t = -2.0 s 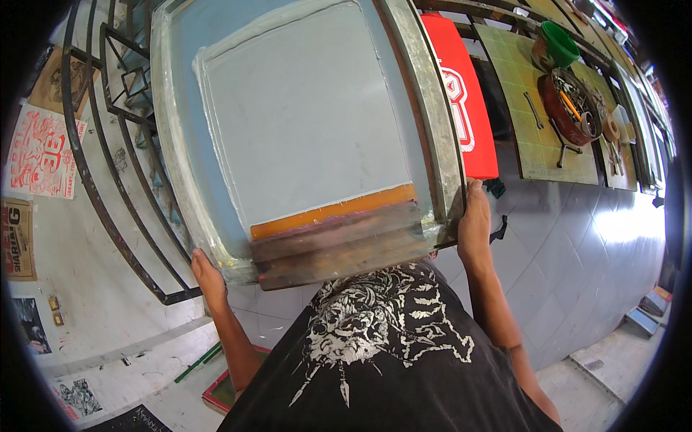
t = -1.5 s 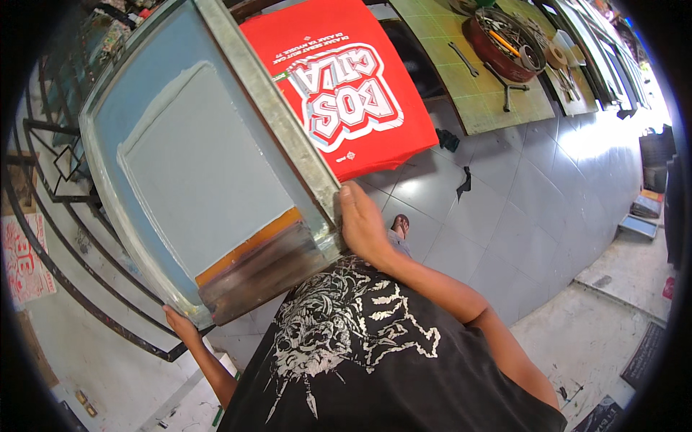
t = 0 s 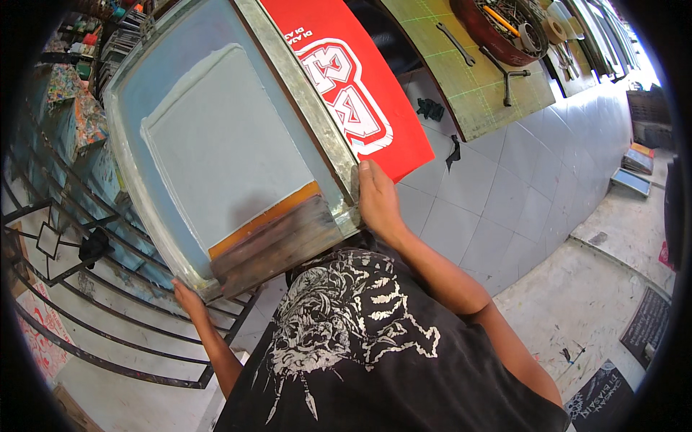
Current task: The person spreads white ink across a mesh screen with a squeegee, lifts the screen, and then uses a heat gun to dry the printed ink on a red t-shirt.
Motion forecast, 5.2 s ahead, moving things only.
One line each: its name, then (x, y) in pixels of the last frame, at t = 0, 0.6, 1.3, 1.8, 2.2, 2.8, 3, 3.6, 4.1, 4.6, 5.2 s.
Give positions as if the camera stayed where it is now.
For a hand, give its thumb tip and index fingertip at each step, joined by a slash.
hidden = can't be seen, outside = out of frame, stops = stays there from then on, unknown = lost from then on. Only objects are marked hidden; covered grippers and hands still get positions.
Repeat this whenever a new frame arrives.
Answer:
metal-framed mesh printing screen with squeegee: (225, 143) (221, 139) (210, 128) (213, 121) (235, 103) (268, 87) (243, 106) (167, 176) (170, 171) (167, 157) (216, 94)
left hand: (171, 279)/(179, 273) (164, 273)/(171, 268) (161, 274)/(171, 268) (157, 269)/(168, 263) (166, 257)/(179, 251) (173, 236)/(187, 230) (161, 251)/(172, 242) (142, 310)/(153, 300) (142, 304)/(154, 297) (137, 299)/(150, 289) (128, 283)/(138, 261)
right hand: (364, 164)/(360, 176) (355, 162)/(353, 175) (353, 148)/(350, 160) (357, 137)/(353, 153) (408, 142)/(397, 152) (447, 162)/(432, 171) (416, 170)/(403, 175) (286, 201)/(292, 212) (283, 195)/(289, 207) (293, 185)/(296, 195) (444, 258)/(420, 249)

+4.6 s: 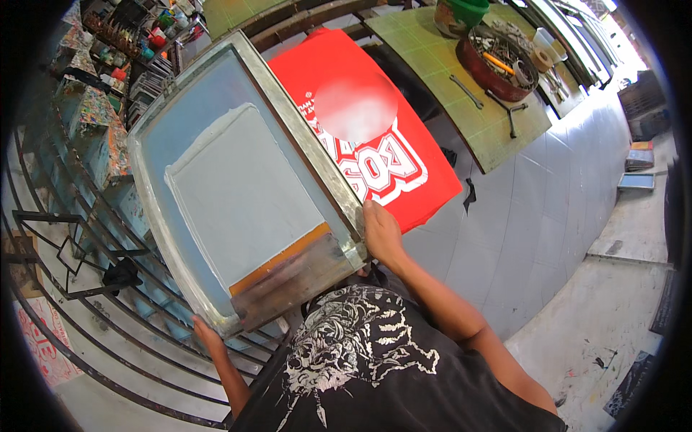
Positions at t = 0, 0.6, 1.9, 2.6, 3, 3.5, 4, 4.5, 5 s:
metal-framed mesh printing screen with squeegee: (240, 181) (316, 128) (652, 199) (644, 122) (623, 76) (595, 47) (586, 43) stops
left hand: (189, 317)/(200, 310) (193, 296)/(200, 278) (623, 178)/(613, 176) (632, 130)/(625, 131) (623, 96)/(615, 98) (603, 66)/(595, 71) (597, 62)/(591, 69) (593, 64)/(588, 70) (604, 70)/(595, 67)
right hand: (367, 203)/(364, 213) (483, 241)/(464, 241) (634, 293)/(627, 285) (656, 181)/(650, 180) (644, 118)/(638, 118) (615, 68)/(612, 73) (605, 62)/(600, 67) (606, 60)/(602, 64) (607, 58)/(603, 57)

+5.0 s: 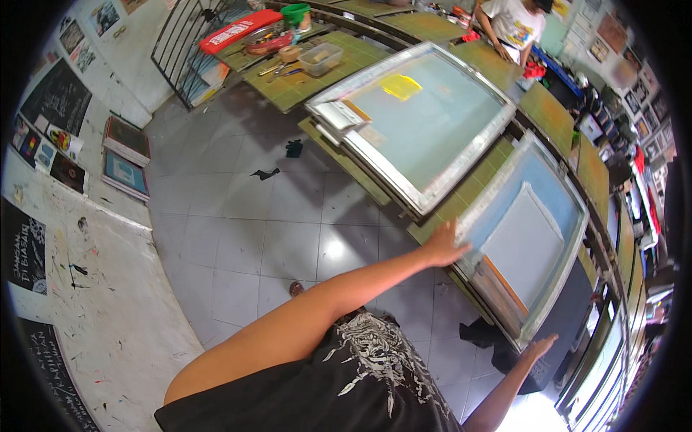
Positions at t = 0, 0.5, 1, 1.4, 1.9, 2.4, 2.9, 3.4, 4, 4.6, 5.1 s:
left hand: (468, 246)/(451, 219) (251, 239)/(254, 240) (185, 266)/(188, 275) (192, 194)/(192, 202) (221, 155)/(218, 158) (291, 255)/(291, 253) (397, 374)/(396, 366) (456, 418)/(457, 408) outside outside unknown
right hand: (556, 335)/(555, 334) (382, 196)/(385, 186) (207, 138)/(211, 138) (214, 120)/(221, 121) (235, 202)/(247, 207) (269, 360)/(280, 360) (265, 421)/(259, 420) outside outside outside outside

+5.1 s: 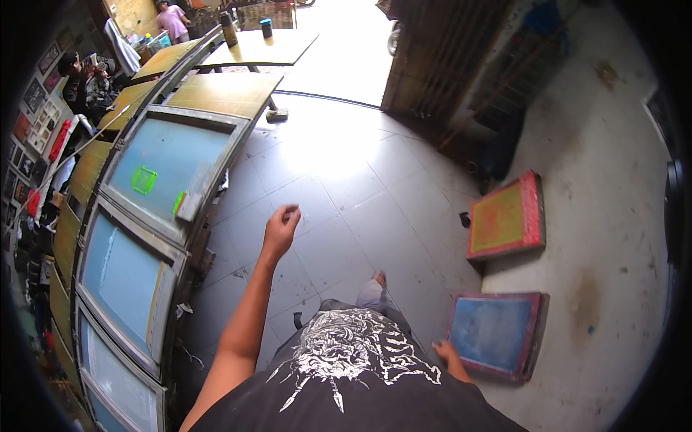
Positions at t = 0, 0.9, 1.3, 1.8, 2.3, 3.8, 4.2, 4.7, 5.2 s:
yellow corded heat gun: (229, 30) (229, 30) (223, 37) (226, 32) (233, 22) outside (383, 37) (406, 86) (451, 150)
left hand: (296, 213)/(295, 209) (233, 39)/(216, 49) (226, 40)/(216, 45) (224, 41)/(217, 44) (231, 29)/(221, 38) outside/(302, 1) (404, 46)/(382, 47) (417, 100)/(401, 96) (458, 158)/(449, 156)
right hand: (430, 343)/(438, 341) (406, 130)/(407, 133) (407, 98)/(408, 102) (305, 20)/(304, 23) (238, 36)/(238, 39) outside outside (442, 64)/(440, 67) (495, 198)/(489, 202)

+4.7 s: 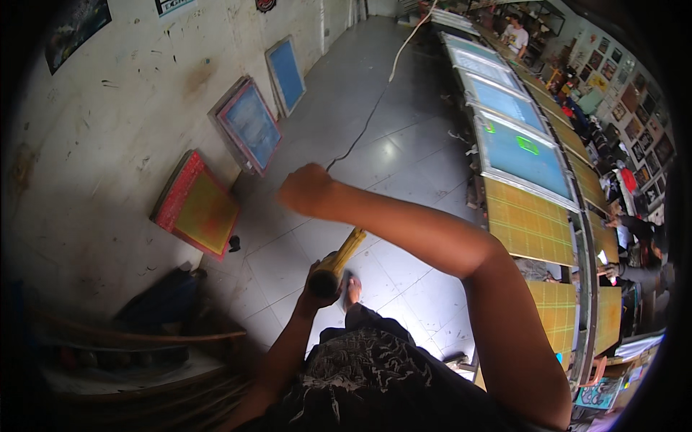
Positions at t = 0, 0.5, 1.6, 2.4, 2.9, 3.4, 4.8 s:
yellow corded heat gun: (331, 272) (277, 205) (301, 35) (325, 16) (340, 5) outside outside
left hand: (313, 260)/(337, 266) (266, 208)/(279, 207) (279, 36)/(281, 42) outside/(341, 1) outside outside outside
right hand: (299, 200)/(304, 197) (294, 93)/(295, 98) (304, 24)/(303, 28) (338, 2)/(336, 3) outside (357, 7)/(361, 7) outside

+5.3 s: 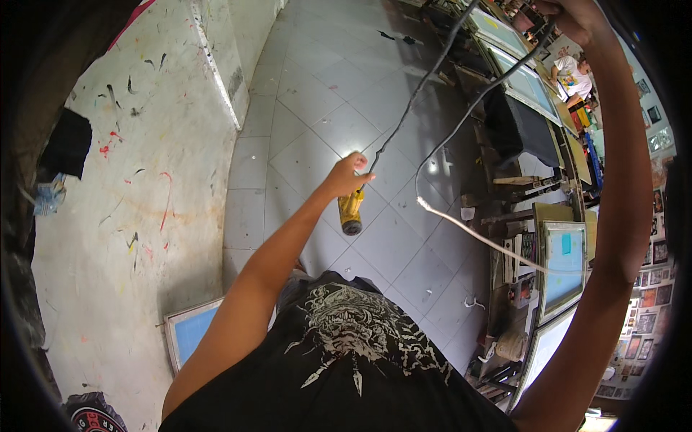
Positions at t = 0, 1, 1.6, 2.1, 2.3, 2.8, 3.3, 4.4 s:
yellow corded heat gun: (350, 208) (318, 89) (301, 19) (340, 19) (344, 18) outside outside outside
left hand: (371, 170)/(365, 158) (327, 46)/(331, 55) outside outside outside outside outside outside
right hand: outside (487, 107)/(487, 115) (493, 82)/(495, 87) (424, 108)/(427, 112) (404, 105)/(407, 109) (354, 63)/(345, 75) (356, 36)/(339, 49) outside

